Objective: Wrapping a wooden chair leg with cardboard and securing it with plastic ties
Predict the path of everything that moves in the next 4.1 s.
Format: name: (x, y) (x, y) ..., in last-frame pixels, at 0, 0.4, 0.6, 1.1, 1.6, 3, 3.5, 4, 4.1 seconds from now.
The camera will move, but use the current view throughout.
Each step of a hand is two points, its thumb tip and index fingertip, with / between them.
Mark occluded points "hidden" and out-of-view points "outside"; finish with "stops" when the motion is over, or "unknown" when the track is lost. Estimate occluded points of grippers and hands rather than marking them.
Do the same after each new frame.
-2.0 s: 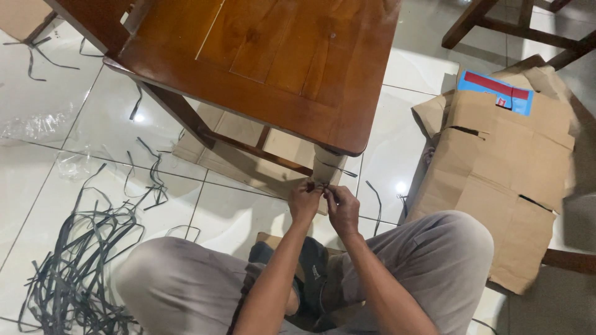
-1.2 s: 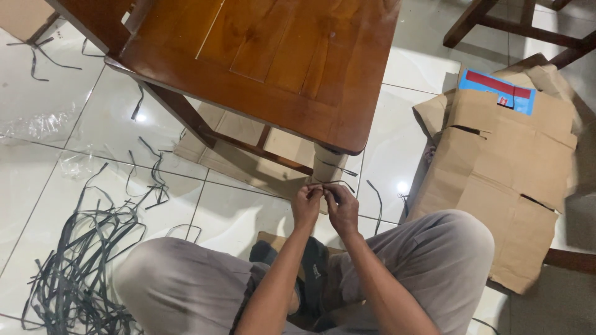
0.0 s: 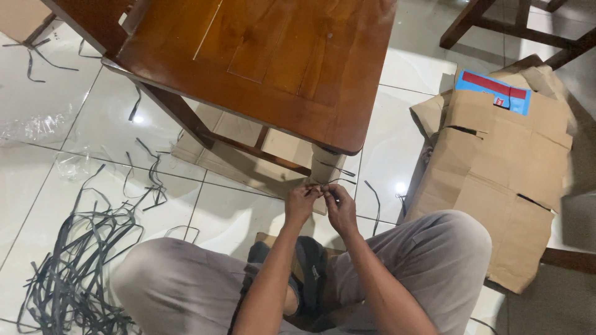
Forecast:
left hand: (318, 189)/(319, 190) (312, 187)/(317, 187) (311, 185)/(314, 183) (317, 184)/(314, 182) (321, 193)/(318, 192) (314, 186)/(310, 183) (312, 184)/(308, 180) (293, 191)/(291, 191) (284, 193)/(281, 194)
right hand: (327, 193)/(323, 190) (332, 191)/(333, 187) (341, 188)/(343, 182) (331, 191)/(335, 189) (333, 188)/(333, 191) (352, 186)/(348, 189) (352, 187)/(350, 189) (333, 195)/(328, 199) (318, 198)/(314, 204)

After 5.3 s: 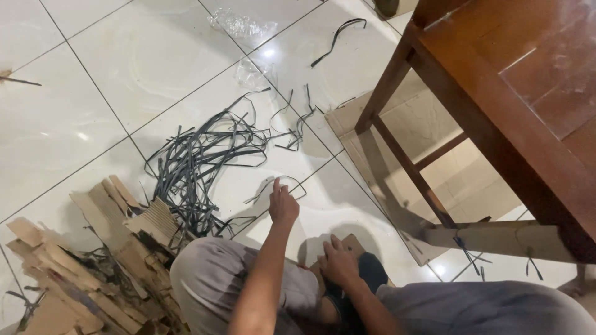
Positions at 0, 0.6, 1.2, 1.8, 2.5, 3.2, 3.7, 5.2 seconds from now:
black plastic tie: (278, 178) (324, 189) (440, 250) (454, 267) (462, 270) (451, 239) (437, 237) (444, 250)
left hand: (289, 198)/(287, 189) (323, 197)/(329, 192) (433, 251)/(440, 251) (433, 242)/(437, 240) (460, 270)/(459, 264) (441, 235)/(437, 225) (422, 230)/(420, 222) (444, 251)/(436, 249)
right hand: (321, 257)/(326, 242) (344, 223)/(341, 222) (436, 258)/(437, 257) (469, 286)/(464, 290) (468, 277)/(461, 273) (478, 245)/(474, 241) (465, 241)/(460, 238) (452, 261)/(449, 259)

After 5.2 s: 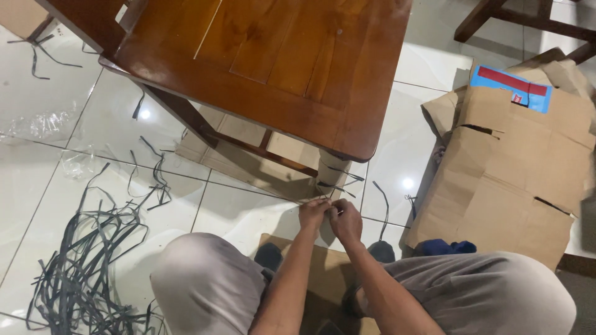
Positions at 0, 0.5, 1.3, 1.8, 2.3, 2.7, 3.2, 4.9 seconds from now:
left hand: (332, 201)/(329, 202) (325, 210)/(326, 205) (321, 204)/(322, 203) (321, 194)/(311, 197) (325, 192)/(312, 197) (324, 202)/(323, 201) (323, 204)/(320, 205) (314, 201)/(308, 211)
right hand: (333, 208)/(333, 207) (326, 202)/(326, 197) (332, 203)/(327, 201) (329, 202)/(328, 201) (327, 201)/(329, 200) (328, 204)/(328, 201) (332, 203)/(332, 197) (336, 196)/(340, 195)

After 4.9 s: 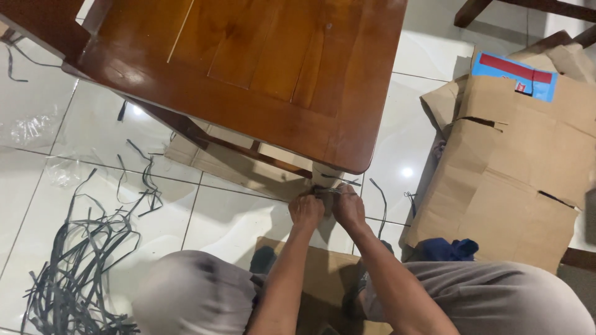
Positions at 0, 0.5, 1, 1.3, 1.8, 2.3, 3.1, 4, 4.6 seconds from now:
left hand: (312, 200)/(307, 212) (326, 208)/(326, 213) (315, 199)/(318, 207) (321, 203)/(320, 204) (322, 199)/(322, 203) (320, 195)/(313, 197) (321, 197)/(318, 201) stops
right hand: (335, 195)/(339, 194) (339, 196)/(342, 192) (336, 198)/(339, 198) (327, 197)/(326, 194) (329, 198)/(324, 193) (327, 197)/(325, 194) stops

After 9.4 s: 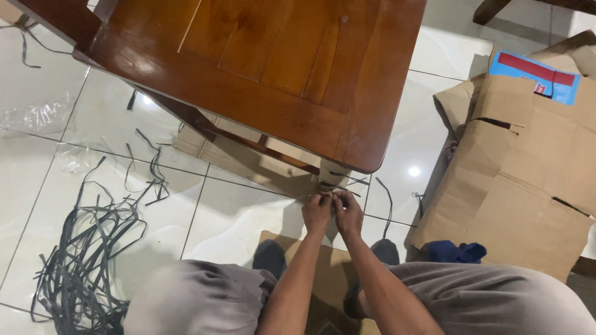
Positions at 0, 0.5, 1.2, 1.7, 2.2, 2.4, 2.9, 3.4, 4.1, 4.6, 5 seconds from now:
left hand: (328, 196)/(327, 200) (325, 193)/(323, 204) (327, 195)/(325, 202) (326, 197)/(326, 204) (334, 210)/(335, 203) (332, 210)/(335, 203) (329, 197)/(327, 199) stops

